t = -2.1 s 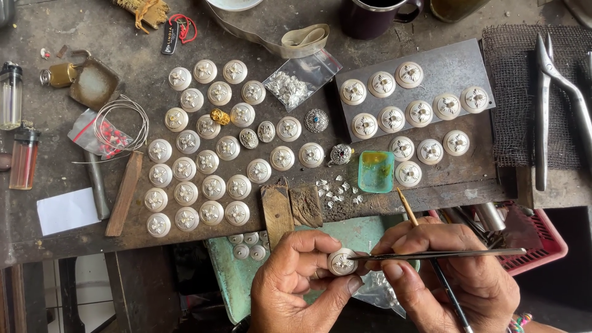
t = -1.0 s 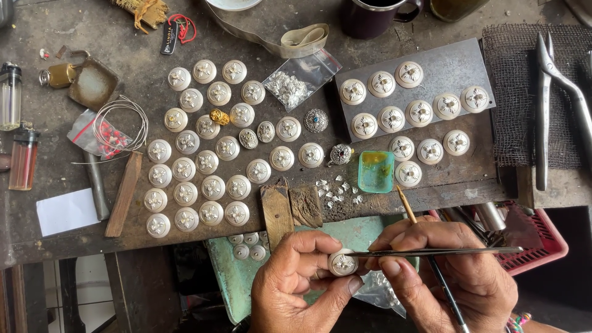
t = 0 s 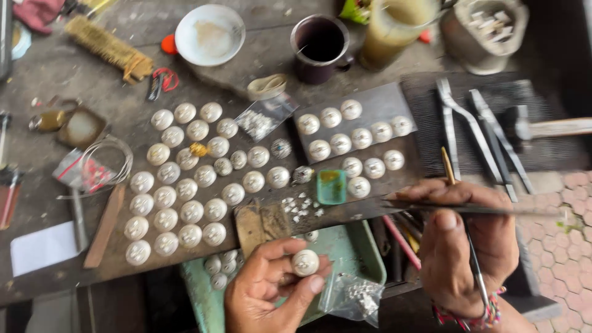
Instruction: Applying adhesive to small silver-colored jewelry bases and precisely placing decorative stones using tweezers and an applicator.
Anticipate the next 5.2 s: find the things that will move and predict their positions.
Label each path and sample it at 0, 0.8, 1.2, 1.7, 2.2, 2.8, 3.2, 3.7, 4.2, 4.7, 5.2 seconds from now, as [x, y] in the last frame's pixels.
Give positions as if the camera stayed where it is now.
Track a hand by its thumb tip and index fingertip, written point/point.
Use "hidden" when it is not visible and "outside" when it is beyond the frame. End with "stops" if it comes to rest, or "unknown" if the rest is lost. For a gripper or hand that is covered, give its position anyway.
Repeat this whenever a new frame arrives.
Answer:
silver dome jewelry base with petal ornaments: [305, 263] [304, 259] [303, 259] [306, 263] [299, 256] [289, 245] [280, 252] [285, 253] stops
metal tweezers: [470, 209] [484, 110] [471, 137] stops
thin applicator brush with yellow tip: [467, 236] [515, 149] [395, 221] [369, 204] [367, 205] [385, 234] [344, 275] [329, 272] [326, 271] [325, 274] [385, 256]
left hand: [324, 278]/[308, 245] [311, 269]/[301, 240] [314, 274]/[300, 244] [305, 283]/[300, 250] unknown
right hand: [451, 217]/[449, 201] [492, 136]/[495, 118] [369, 206]/[370, 193] [348, 196]/[343, 183] [345, 197]/[341, 182] [360, 222]/[361, 217] [348, 283]/[334, 273] [328, 287]/[316, 269] [323, 289]/[316, 272] [320, 289]/[318, 274] [365, 253]/[356, 243]

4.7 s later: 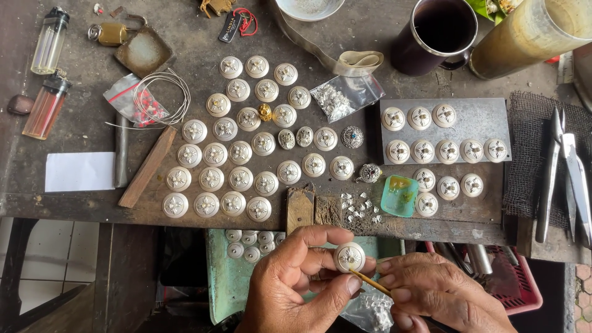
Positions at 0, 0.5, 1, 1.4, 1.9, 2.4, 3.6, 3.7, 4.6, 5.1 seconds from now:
silver dome jewelry base with petal ornaments: [350, 257] [347, 257] [353, 257] [350, 257] [347, 255] [346, 255] [339, 246] [340, 248] [343, 253] [347, 256]
metal tweezers: [576, 185] [576, 185] [582, 180] outside [458, 273] [434, 252] [434, 303] [425, 304] [447, 275] [447, 268]
thin applicator brush with yellow tip: [403, 301] [508, 313] outside [552, 242] [462, 250] [432, 243] [440, 276] [434, 277] [444, 272] [446, 270]
left hand: [353, 281]/[351, 240] [361, 276]/[349, 238] [362, 272]/[353, 237] [365, 271]/[349, 238] [358, 269]/[346, 236] [355, 273]/[347, 236] [351, 264]/[333, 228] [352, 266]/[337, 230] [357, 272]/[339, 234] [361, 273]/[341, 236]
right hand: [393, 315]/[394, 298] [485, 302]/[462, 282] outside outside [426, 247]/[426, 231] [390, 227]/[404, 220] [415, 285]/[417, 302] [408, 298]/[407, 309] [421, 280]/[423, 267] [424, 272]/[425, 262]

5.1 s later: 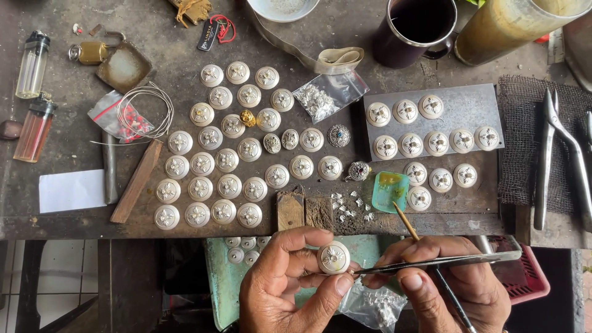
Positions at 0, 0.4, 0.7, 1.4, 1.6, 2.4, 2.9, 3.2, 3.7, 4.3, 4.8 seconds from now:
silver dome jewelry base with petal ornaments: [334, 257] [343, 261] stops
metal tweezers: [438, 263] [439, 252] [434, 252] [431, 255] [439, 260] [439, 278] [439, 296] [442, 296] [448, 296] stops
thin applicator brush with yellow tip: [433, 266] [444, 269] [443, 272] [439, 272] [437, 271] [431, 273] [426, 277] [428, 276] [433, 276] stops
left hand: [348, 274]/[328, 237] [353, 278]/[338, 241] [356, 282]/[347, 243] stops
right hand: [410, 269]/[412, 259] [419, 268]/[417, 252] [413, 266]/[411, 254] [405, 268]/[407, 254] [406, 275]/[411, 260] [410, 283]/[415, 269] [394, 293]/[398, 291] [397, 293]/[401, 287] [401, 292]/[404, 295] [405, 287]/[410, 284] [408, 289]/[416, 273]

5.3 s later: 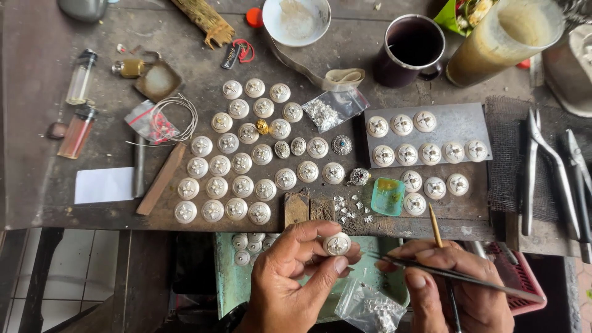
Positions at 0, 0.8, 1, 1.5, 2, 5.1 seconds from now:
silver dome jewelry base with petal ornaments: [337, 243] [335, 232] [337, 233] [351, 250] [353, 256] [448, 119]
metal tweezers: [461, 277] outside [566, 318] [440, 318] [414, 307] outside
thin applicator brush with yellow tip: [446, 268] outside outside [454, 327] [432, 311] outside
left hand: [344, 260]/[338, 232] [360, 304]/[348, 264] [364, 311]/[353, 271] [376, 317]/[366, 274] [369, 304]/[369, 264] [373, 309]/[374, 266]
right hand: [410, 269]/[416, 263] [580, 325]/[558, 298] [562, 321]/[543, 291] [393, 328]/[415, 292] [378, 312]/[399, 284] [581, 198]/outside

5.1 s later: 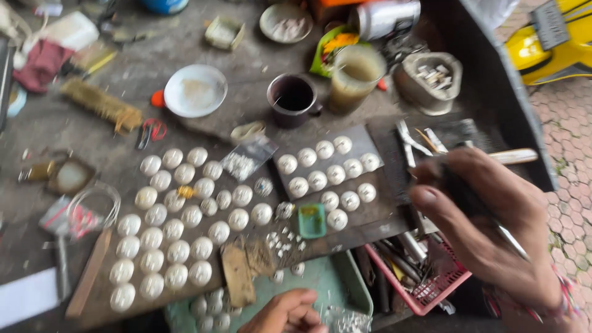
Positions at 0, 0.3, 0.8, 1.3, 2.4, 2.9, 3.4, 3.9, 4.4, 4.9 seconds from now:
plain silver dome jewelry base: hidden hidden hidden hidden [186, 322] [186, 323] outside outside [285, 290] [289, 294]
metal tweezers: [451, 185] [410, 219] [381, 230] [313, 309] [239, 306] [235, 307] outside outside [350, 316] [450, 261]
thin applicator brush with yellow tip: [472, 194] [415, 243] [375, 219] [282, 325] [229, 324] [225, 326] outside outside [353, 317] [453, 254]
left hand: outside/[315, 291] [319, 323]/[311, 309] [301, 309]/[299, 307] outside outside outside outside unknown
right hand: [403, 195]/[413, 182] [399, 243]/[402, 223] [368, 232]/[364, 222] [254, 332]/[257, 318] [216, 318]/[205, 319] [213, 320]/[200, 321] outside outside [324, 317]/[323, 312] [419, 252]/[416, 258]

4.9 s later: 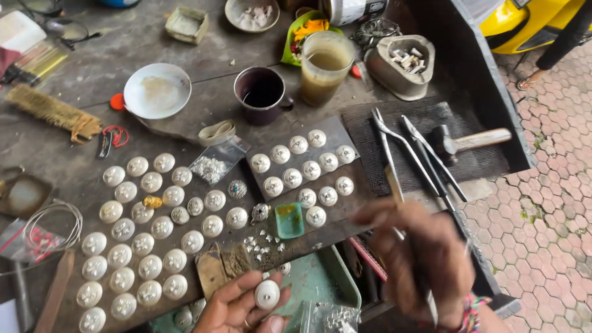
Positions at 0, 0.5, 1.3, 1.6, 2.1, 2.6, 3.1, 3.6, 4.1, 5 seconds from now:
plain silver dome jewelry base: [266, 294] [273, 299] [274, 302] [277, 305] [279, 308] [271, 301] [246, 295] stops
metal tweezers: [418, 250] [406, 141] [409, 158] [409, 158] [409, 158] [409, 158] [409, 158] hidden hidden hidden
thin applicator brush with yellow tip: [413, 245] [428, 165] [327, 233] [319, 234] [318, 236] [322, 240] [307, 288] [306, 284] [307, 281] [291, 298]
left hand: [278, 319]/[258, 276] [281, 321]/[267, 288] [271, 320]/[266, 290] [264, 309]/[268, 291] [259, 302]/[271, 291] [264, 313]/[265, 287] [253, 308]/[241, 282] [257, 306]/[244, 282] stops
right hand: [380, 246]/[378, 252] [398, 159]/[411, 148] [300, 227]/[298, 219] [297, 227]/[295, 219] [294, 229]/[290, 219] [297, 237]/[299, 225] [287, 294]/[288, 289] [279, 294]/[284, 284] [282, 292]/[284, 283] [272, 301]/[275, 302]

